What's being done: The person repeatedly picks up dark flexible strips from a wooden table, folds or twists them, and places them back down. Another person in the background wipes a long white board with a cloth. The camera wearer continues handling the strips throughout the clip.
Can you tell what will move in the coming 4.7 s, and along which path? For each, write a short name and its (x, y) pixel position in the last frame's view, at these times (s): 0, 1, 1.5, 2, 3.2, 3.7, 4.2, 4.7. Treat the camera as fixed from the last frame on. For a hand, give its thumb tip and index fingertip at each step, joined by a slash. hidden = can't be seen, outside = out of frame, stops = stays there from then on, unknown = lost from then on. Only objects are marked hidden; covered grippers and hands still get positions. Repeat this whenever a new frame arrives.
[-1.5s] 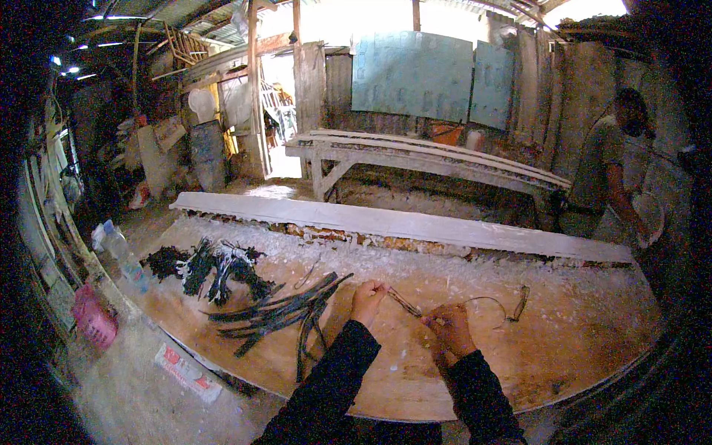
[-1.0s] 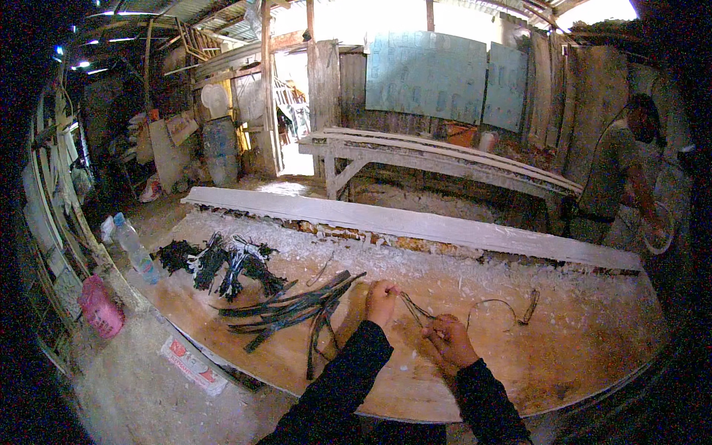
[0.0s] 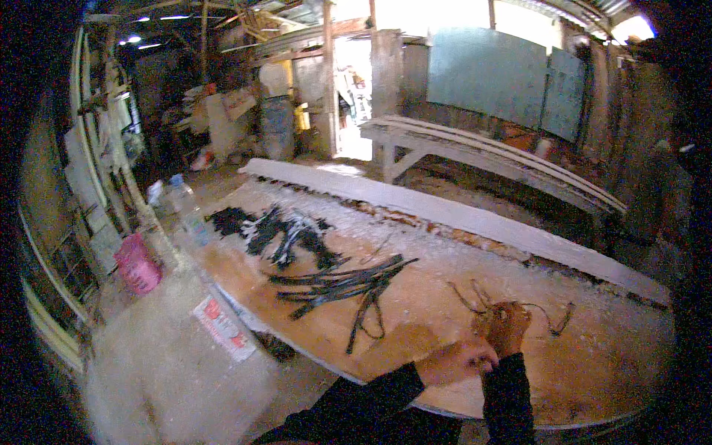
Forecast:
dark flexible strip: hidden (330, 272) (393, 285) (471, 296) (488, 291) (495, 293) (499, 302) (498, 305)
left hand: (486, 367)/(491, 361) (324, 277)/(321, 273) (417, 290)/(424, 278) (455, 290)/(453, 285) (440, 291)/(442, 288) (441, 295)/(443, 291) (444, 310)/(450, 305) (440, 318)/(445, 311)
right hand: (485, 316)/(496, 311) (486, 318)/(494, 313) (487, 305)/(485, 293) (494, 304)/(488, 314) (542, 297)/(536, 290) (551, 297)/(547, 287) (556, 298)/(554, 289) (559, 300)/(559, 290)

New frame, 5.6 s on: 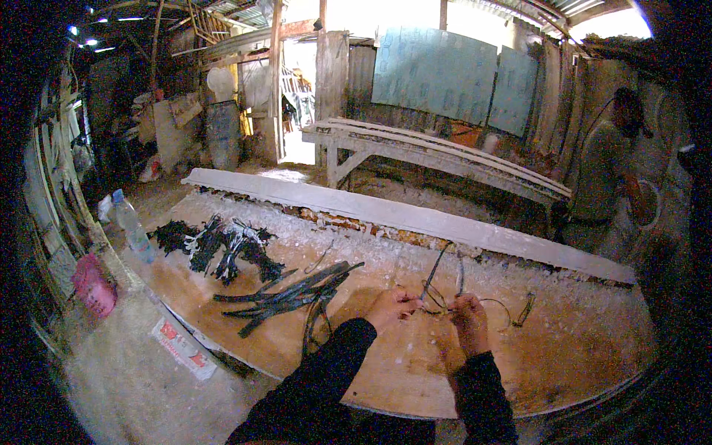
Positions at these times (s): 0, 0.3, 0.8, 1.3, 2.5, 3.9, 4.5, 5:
dark flexible strip: (445, 251) (432, 290) (430, 297) (430, 298) (425, 292) (420, 275) (427, 277) (439, 272)
right hand: (461, 301)/(460, 300) (435, 312)/(435, 311) (436, 312)/(437, 310) (434, 313)/(436, 311) (434, 310)/(436, 310) (436, 312)/(431, 314) (440, 309)/(440, 313) (439, 315)/(441, 307)

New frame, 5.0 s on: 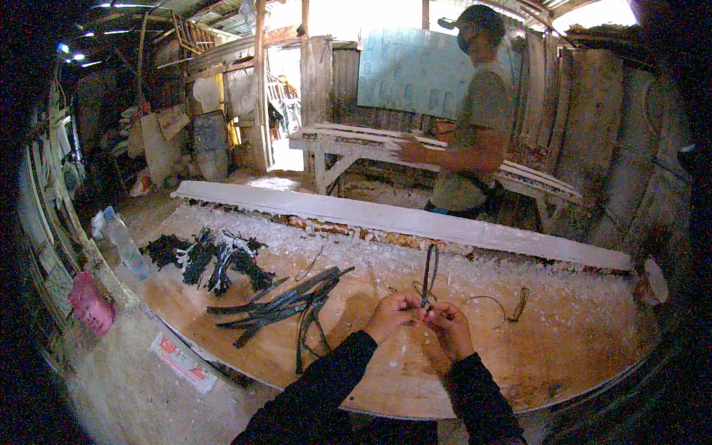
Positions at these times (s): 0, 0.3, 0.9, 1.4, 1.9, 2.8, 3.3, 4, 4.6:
dark flexible strip: (429, 273) (417, 278) (439, 282) (451, 292) (439, 305) (444, 304) (430, 309) (425, 313) (425, 314)

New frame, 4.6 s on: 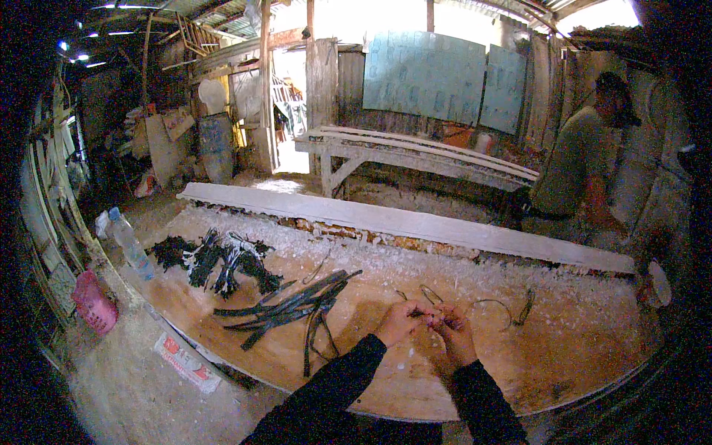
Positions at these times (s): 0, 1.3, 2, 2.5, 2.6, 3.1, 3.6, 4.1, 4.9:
dark flexible strip: (432, 317) (441, 315) (444, 301) (437, 313) (442, 318) (419, 307) (419, 315) (446, 327) (410, 316)
left hand: (429, 319)/(430, 315) (429, 309)/(433, 292) (415, 306)/(415, 301) (423, 312)/(420, 293) (432, 332)/(436, 312) (400, 295)/(395, 293) (408, 301)/(406, 297) (435, 336)/(438, 333) (400, 296)/(398, 295)
right hand: (434, 317)/(437, 313) (441, 315)/(446, 316) (473, 308)/(470, 300) (446, 317)/(449, 309) (450, 314)/(452, 306) (441, 323)/(443, 318) (434, 333)/(435, 330) (458, 312)/(464, 311) (427, 338)/(423, 337)

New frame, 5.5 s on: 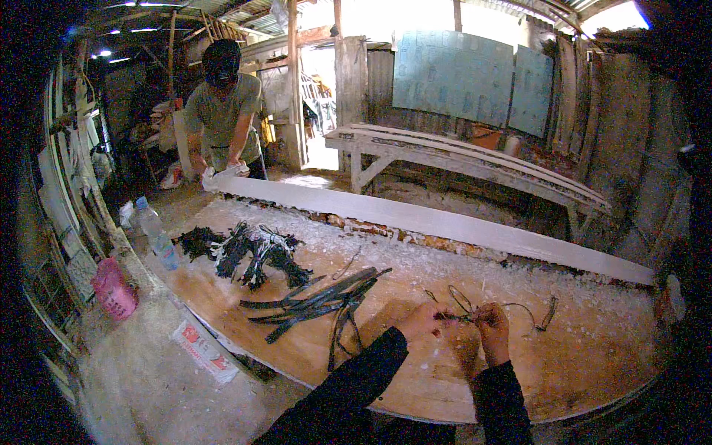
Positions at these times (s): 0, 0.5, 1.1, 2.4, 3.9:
dark flexible strip: (454, 317) (464, 314) (448, 314) (455, 310) (475, 323)
left hand: (455, 323)/(454, 320) (450, 313)/(449, 311) (435, 302)/(432, 301) (440, 297)/(433, 299) (464, 344)/(464, 342)
right hand: (475, 317)/(478, 313) (481, 315)/(483, 313) (463, 333)/(461, 330) (478, 315)/(479, 313) (486, 310)/(486, 311)

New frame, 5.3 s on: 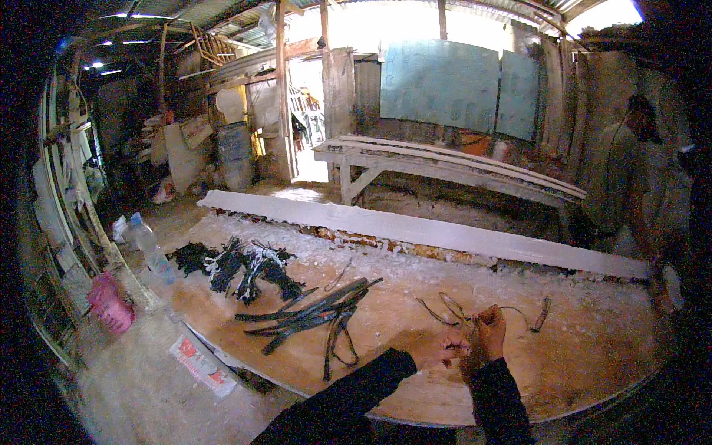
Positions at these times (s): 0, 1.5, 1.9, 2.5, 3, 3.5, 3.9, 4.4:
dark flexible strip: (468, 327) (448, 328) (463, 330) (442, 315) (416, 318) (439, 316) (469, 304) (469, 304)
left hand: (462, 352)/(464, 346) (438, 322)/(436, 323) (457, 341)/(458, 344) (423, 305)/(421, 309) (402, 293)/(400, 298) (410, 292)/(408, 292) (403, 293)/(404, 287) (343, 320)/(343, 312)
right hand: (476, 317)/(482, 317) (461, 325)/(466, 326) (476, 316)/(481, 316) (462, 321)/(463, 323) (429, 340)/(434, 344) (451, 331)/(454, 332) (462, 328)/(465, 329) (447, 342)/(450, 343)

